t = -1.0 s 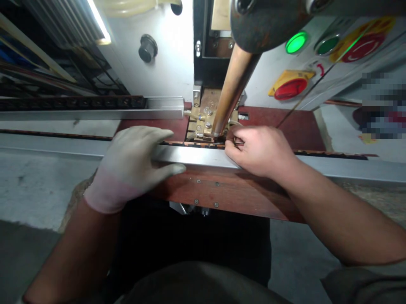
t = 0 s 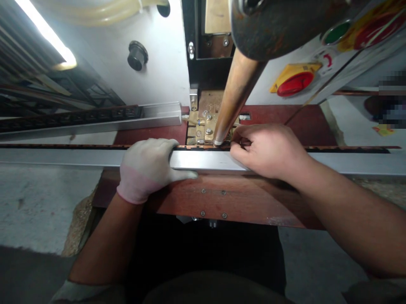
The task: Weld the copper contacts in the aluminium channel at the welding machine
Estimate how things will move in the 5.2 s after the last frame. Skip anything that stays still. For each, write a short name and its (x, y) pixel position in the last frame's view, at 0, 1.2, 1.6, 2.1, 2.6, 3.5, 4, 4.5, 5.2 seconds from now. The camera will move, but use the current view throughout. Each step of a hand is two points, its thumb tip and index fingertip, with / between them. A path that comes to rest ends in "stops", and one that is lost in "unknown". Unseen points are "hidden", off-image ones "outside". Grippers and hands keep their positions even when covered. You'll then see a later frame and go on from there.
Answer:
aluminium channel with copper contacts: (203, 159) (197, 162) (198, 170) (200, 167) (201, 162) (201, 157) (200, 158) (200, 159) (201, 169)
thin brazing rod: (297, 111) (305, 105) (301, 110) (308, 107) (303, 109) (300, 109) (298, 110) (297, 106) (307, 110)
left hand: (199, 176)/(175, 146) (179, 176)/(164, 150) (197, 182)/(175, 155) (194, 181)/(174, 154) (189, 178)/(173, 157) (177, 172)/(163, 152) (171, 172)/(163, 152) (167, 172)/(159, 155) (187, 177)/(175, 156)
right hand: (233, 142)/(232, 145) (233, 148)/(234, 152) (231, 151)/(227, 156) (234, 150)/(235, 153) (233, 147)/(237, 154) (234, 143)/(237, 147) (235, 143)/(239, 148) (230, 150)/(230, 156) (231, 149)/(229, 154)

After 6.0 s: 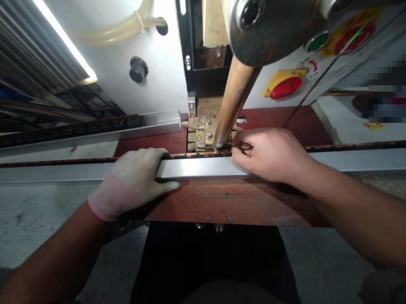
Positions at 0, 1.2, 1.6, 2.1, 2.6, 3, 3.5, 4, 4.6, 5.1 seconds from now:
aluminium channel with copper contacts: (203, 165) (203, 163) (203, 162) (204, 170) (204, 168) (205, 165) (204, 162) (203, 161) (204, 161) (204, 174)
left hand: (175, 180)/(166, 162) (172, 176)/(162, 158) (170, 178)/(161, 160) (182, 182)/(173, 160) (183, 181)/(174, 160) (180, 180)/(166, 161) (179, 176)/(165, 155) (174, 178)/(164, 158) (169, 178)/(162, 161) (182, 180)/(177, 162)
right hand: (233, 146)/(239, 153) (235, 145)/(237, 149) (236, 145)/(239, 150) (231, 150)/(231, 156) (235, 149)/(237, 155) (236, 148)/(240, 155) (234, 143)/(236, 148) (235, 143)/(237, 149) (238, 143)/(239, 146) (231, 158)/(232, 165)

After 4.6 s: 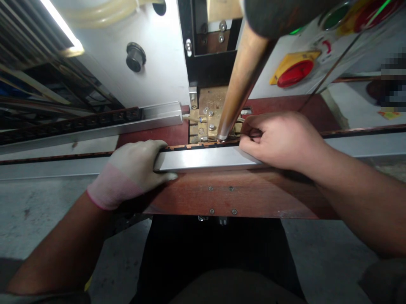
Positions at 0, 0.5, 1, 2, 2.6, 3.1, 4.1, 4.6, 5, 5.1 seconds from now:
aluminium channel with copper contacts: (207, 156) (207, 169) (206, 169) (207, 156) (207, 156) (207, 156) (206, 164) (208, 158) stops
thin brazing rod: (310, 98) (299, 100) (309, 109) (307, 98) (306, 99) (305, 98) (306, 103) (308, 99) stops
left hand: (172, 174)/(164, 156) (185, 175)/(179, 157) (190, 175)/(183, 156) (178, 172)/(165, 151) (176, 172)/(164, 153) (172, 173)/(163, 155) (187, 174)/(178, 154) (181, 175)/(168, 153) (182, 170)/(169, 151) (181, 171)/(169, 152)
right hand: (242, 137)/(243, 140) (236, 152)/(236, 159) (233, 146)/(230, 151) (239, 136)/(239, 141) (240, 137)/(239, 140) (240, 136)/(239, 141) (240, 142)/(245, 147) (239, 139)/(247, 144) (237, 136)/(238, 141) (239, 137)/(239, 141)

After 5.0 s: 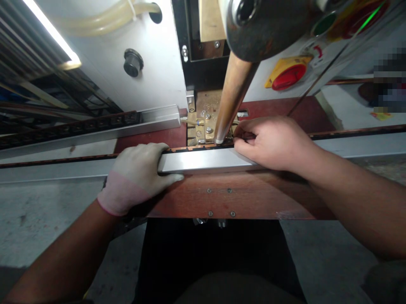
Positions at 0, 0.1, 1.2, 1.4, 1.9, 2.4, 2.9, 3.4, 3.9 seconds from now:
aluminium channel with copper contacts: (206, 158) (205, 158) (205, 164) (205, 168) (205, 166) (206, 161) stops
left hand: (180, 172)/(168, 153) (179, 173)/(167, 154) (179, 180)/(169, 161) (186, 178)/(176, 161) (188, 177)/(181, 154) (181, 177)/(167, 156) (181, 173)/(168, 153) (175, 174)/(162, 156) (176, 175)/(163, 158)
right hand: (234, 138)/(236, 143) (236, 139)/(237, 143) (235, 145)/(232, 150) (233, 146)/(228, 151) (235, 145)/(238, 151) (236, 141)/(239, 149) (235, 138)/(234, 142) (235, 139)/(237, 143) (237, 139)/(241, 146)

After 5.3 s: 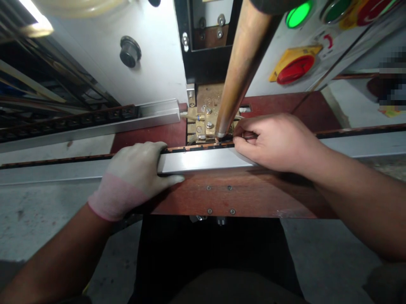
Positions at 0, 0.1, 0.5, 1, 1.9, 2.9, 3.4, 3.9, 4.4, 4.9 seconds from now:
aluminium channel with copper contacts: (206, 158) (205, 156) (206, 153) (206, 154) (206, 164) (205, 157) (206, 154) (205, 154) (205, 155) (206, 166)
left hand: (181, 175)/(167, 151) (181, 175)/(165, 153) (183, 169)/(167, 150) (178, 170)/(162, 150) (188, 174)/(174, 155) (181, 174)/(167, 152) (182, 169)/(168, 150) (176, 170)/(163, 151) (172, 172)/(163, 155) (189, 178)/(178, 156)
right hand: (237, 138)/(246, 144) (236, 137)/(246, 144) (238, 134)/(240, 139) (238, 134)/(237, 139) (235, 144)/(234, 151) (238, 136)/(243, 142) (239, 134)/(241, 140) (237, 136)/(246, 144) (241, 135)/(251, 141) (233, 141)/(228, 146)

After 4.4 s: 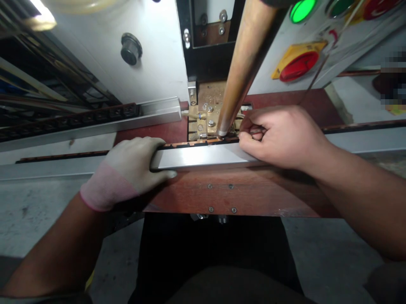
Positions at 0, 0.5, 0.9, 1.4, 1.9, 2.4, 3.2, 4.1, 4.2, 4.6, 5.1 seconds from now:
aluminium channel with copper contacts: (207, 154) (207, 165) (208, 158) (208, 156) (209, 154) (208, 153) (207, 163) (208, 157) (207, 156) (208, 155) (209, 154)
thin brazing rod: (308, 89) (312, 97) (313, 96) (312, 95) (310, 94) (303, 94) (306, 95) (308, 97) (307, 96) (310, 93) (311, 92)
left hand: (173, 171)/(164, 154) (190, 177)/(179, 155) (189, 172)/(179, 153) (184, 173)/(173, 151) (183, 170)/(173, 144) (178, 170)/(165, 151) (190, 172)/(175, 154) (187, 171)/(178, 148) (186, 171)/(178, 148) (178, 171)/(168, 152) (177, 170)/(166, 149)
right hand: (243, 134)/(253, 140) (234, 140)/(230, 145) (239, 138)/(249, 145) (240, 138)/(247, 143) (240, 133)/(241, 138) (239, 137)/(245, 144) (237, 141)/(233, 148) (239, 137)/(249, 145) (238, 137)/(246, 144) (241, 134)/(244, 142) (242, 135)/(246, 140)

